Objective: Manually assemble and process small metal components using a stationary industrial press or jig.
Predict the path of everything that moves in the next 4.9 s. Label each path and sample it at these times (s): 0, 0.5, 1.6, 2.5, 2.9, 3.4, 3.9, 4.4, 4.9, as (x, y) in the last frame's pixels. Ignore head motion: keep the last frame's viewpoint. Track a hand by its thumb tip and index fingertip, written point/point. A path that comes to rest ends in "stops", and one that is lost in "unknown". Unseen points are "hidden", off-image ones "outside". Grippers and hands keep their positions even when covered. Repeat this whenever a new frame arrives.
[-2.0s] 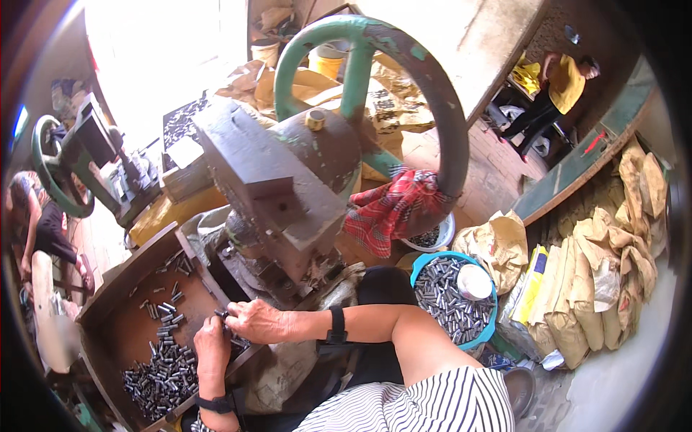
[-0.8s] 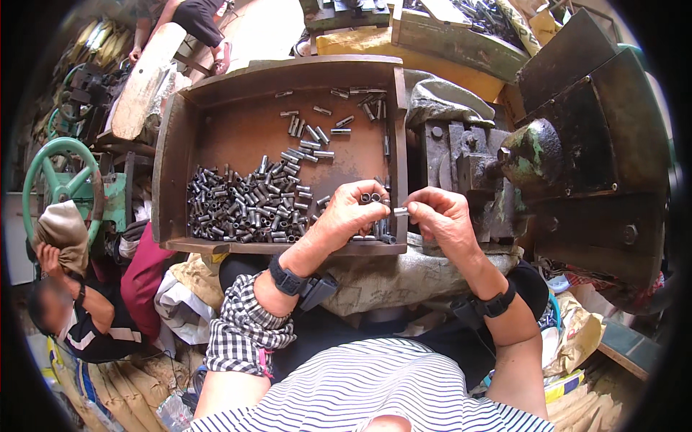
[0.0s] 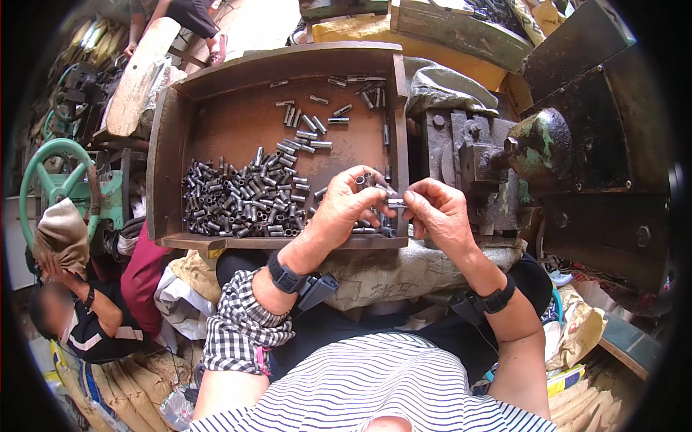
bunch of small metal tubes: (364, 180) (364, 186) (362, 183) (367, 192) (366, 189) (362, 183) (416, 143) (437, 152) (446, 153)
small silver metal tube: (396, 203) (402, 196) (397, 196) (397, 201) (391, 198) (395, 188) (441, 151) (462, 163) (467, 165)
left hand: (383, 188)/(384, 183) (385, 193)/(389, 186) (380, 184)/(384, 189) (385, 189)/(387, 194) (383, 192)/(384, 193) (383, 186)/(381, 183) (434, 152)/(430, 149) (446, 160)/(445, 160) (456, 162)/(452, 164)
right hand: (409, 194)/(405, 199) (417, 186)/(413, 191) (415, 187)/(411, 194) (411, 192)/(415, 201) (403, 192)/(405, 198) (639, 326)/(640, 313) (627, 274)/(640, 263) unknown

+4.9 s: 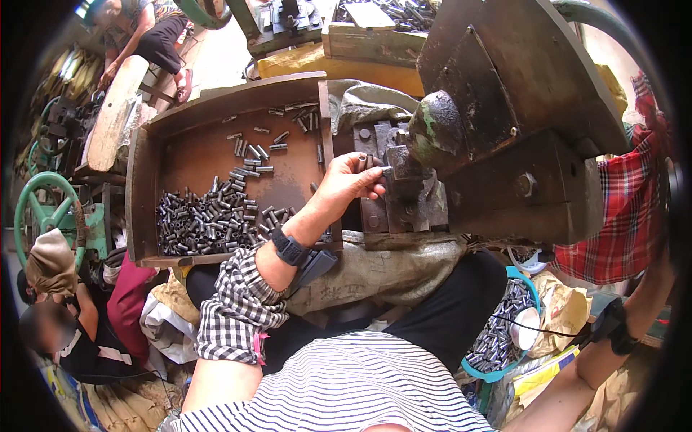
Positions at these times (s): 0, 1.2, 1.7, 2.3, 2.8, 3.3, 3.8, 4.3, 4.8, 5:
green press handwheel with red cloth: hidden (628, 139) (605, 133) (650, 161) (653, 168) (622, 146) (625, 150) stops
bunch of small metal tubes: (367, 162) (370, 166) (372, 166) (381, 171) (389, 172) (380, 173) hidden hidden hidden hidden
left hand: (375, 169)/(374, 171) (376, 171)/(383, 163) (383, 170)/(380, 167) (376, 168)/(381, 164) (386, 170)/(390, 164) (374, 173)/(374, 167) (307, 223)/(306, 207) (304, 227)/(298, 214) (286, 216)/(277, 210) (295, 209)/(288, 204)

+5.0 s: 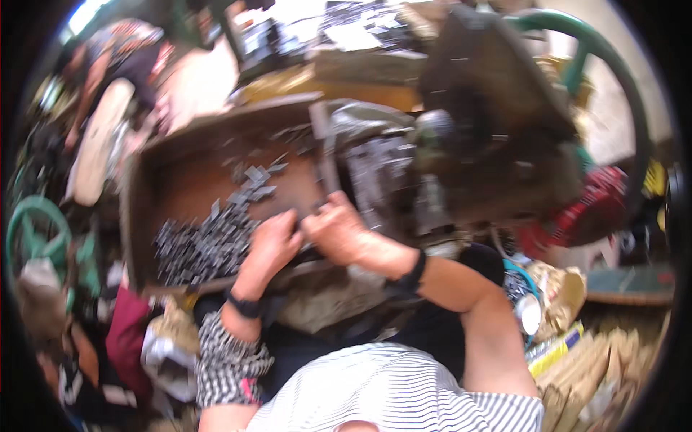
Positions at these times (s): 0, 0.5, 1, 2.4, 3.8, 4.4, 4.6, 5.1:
bunch of small metal tubes: hidden hidden (295, 231) (314, 225) (322, 232) (306, 228) (294, 237) (299, 237)
left hand: (296, 232)/(288, 227) (290, 235)/(285, 226) (302, 232)/(299, 225) (308, 219)/(313, 217) (315, 225)/(314, 229) (310, 229)/(312, 222) (289, 224)/(293, 217) (296, 241)/(285, 238)
right hand: (320, 237)/(319, 233) (317, 247)/(320, 237) (323, 230)/(323, 223) (337, 223)/(335, 215) (337, 221)/(337, 217) (333, 225)/(334, 213) (333, 238)/(332, 232) (332, 246)/(331, 240)

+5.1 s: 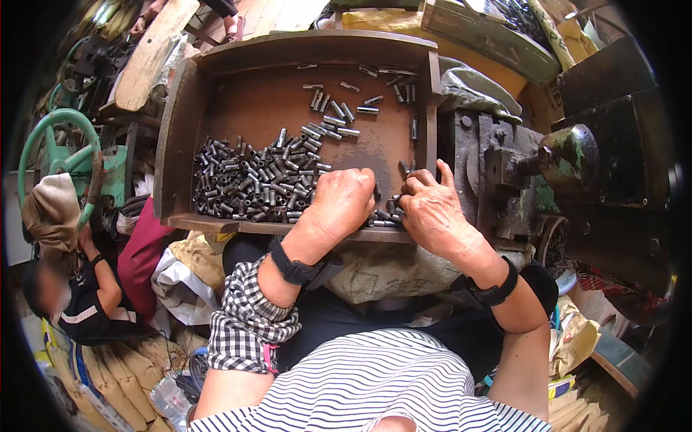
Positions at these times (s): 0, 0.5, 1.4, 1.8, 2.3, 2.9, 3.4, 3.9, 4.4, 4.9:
bunch of small metal tubes: (376, 191) (382, 180) (396, 182) (411, 201) (380, 163) (389, 176) (396, 186) (385, 170) (386, 169) (392, 176)
small silver metal tube: hidden (408, 185) (416, 194) (421, 201) hidden hidden hidden hidden hidden hidden
small silver metal tube: hidden hidden hidden hidden hidden (408, 154) (433, 188) (421, 192) (415, 187) (423, 187)
left hand: (371, 195)/(360, 188) (383, 184)/(376, 177) (404, 190)/(408, 189) (416, 209)/(422, 190) (382, 170)/(388, 162) (385, 199)/(379, 189) (405, 192)/(396, 181) (397, 179)/(399, 178) (399, 176)/(401, 172) (410, 185)/(409, 180)
right hand: (409, 214)/(410, 206) (417, 195)/(421, 187) (430, 191)/(425, 192) (431, 191)/(432, 194) (418, 139)/(417, 120) (416, 162)/(412, 147) (426, 197)/(435, 183) (431, 193)/(427, 189) (435, 187)/(432, 185) (443, 182)/(442, 179)

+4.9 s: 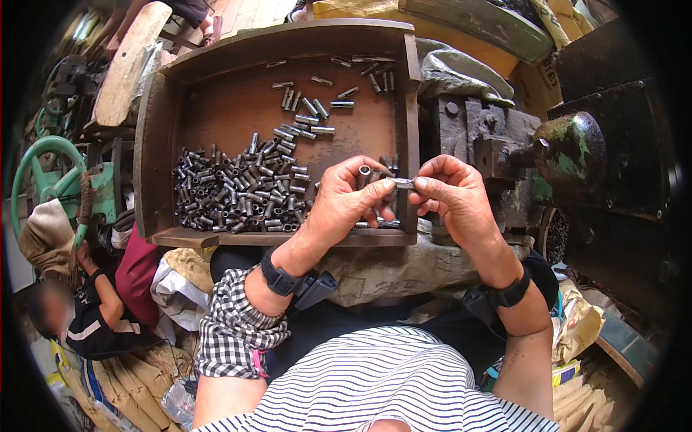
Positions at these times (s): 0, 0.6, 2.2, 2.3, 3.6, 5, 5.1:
bunch of small metal tubes: (369, 174) (365, 175) (460, 144) (461, 143) (481, 151) (514, 166) (506, 162)
small silver metal tube: (403, 184) (394, 191) (477, 159) (478, 158) hidden hidden hidden
left hand: (389, 183)/(389, 177) (384, 185)/(388, 182) (473, 155)/(467, 157) (473, 154)/(467, 156) (493, 161)/(491, 155) (519, 159)/(515, 156) (505, 158)/(500, 155)
right hand: (425, 177)/(425, 174) (415, 196)/(416, 190) unknown

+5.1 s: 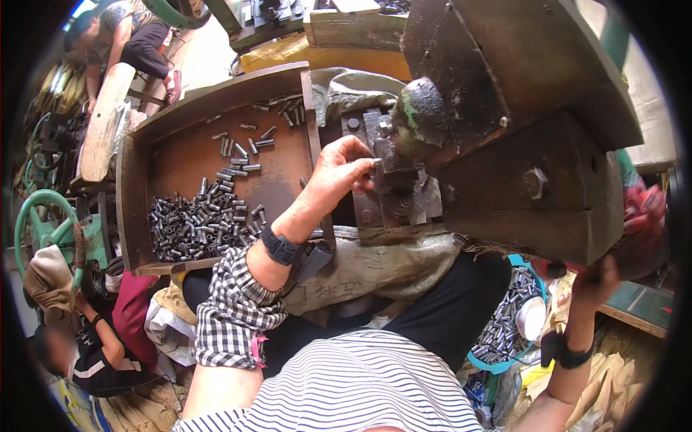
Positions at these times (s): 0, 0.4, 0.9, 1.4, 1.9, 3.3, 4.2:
green press handwheel with red cloth: (627, 113) (619, 158) hidden hidden hidden hidden hidden
cluster of loose metal tubes: (238, 150) (238, 150) (238, 150) (233, 154) (280, 183) stops
left hand: (371, 161)/(369, 159) (297, 206)/(295, 196) (299, 219)/(293, 212) (302, 215)/(301, 211) (295, 219)/(298, 210) (296, 196)/(304, 191) (298, 194)/(305, 197)
right hand: (606, 253)/(624, 227) (595, 284)/(609, 271) (309, 209)/(308, 201) (240, 158)/(227, 141) (286, 175)/(279, 167) (324, 200)/(323, 196) (326, 193)/(326, 194)

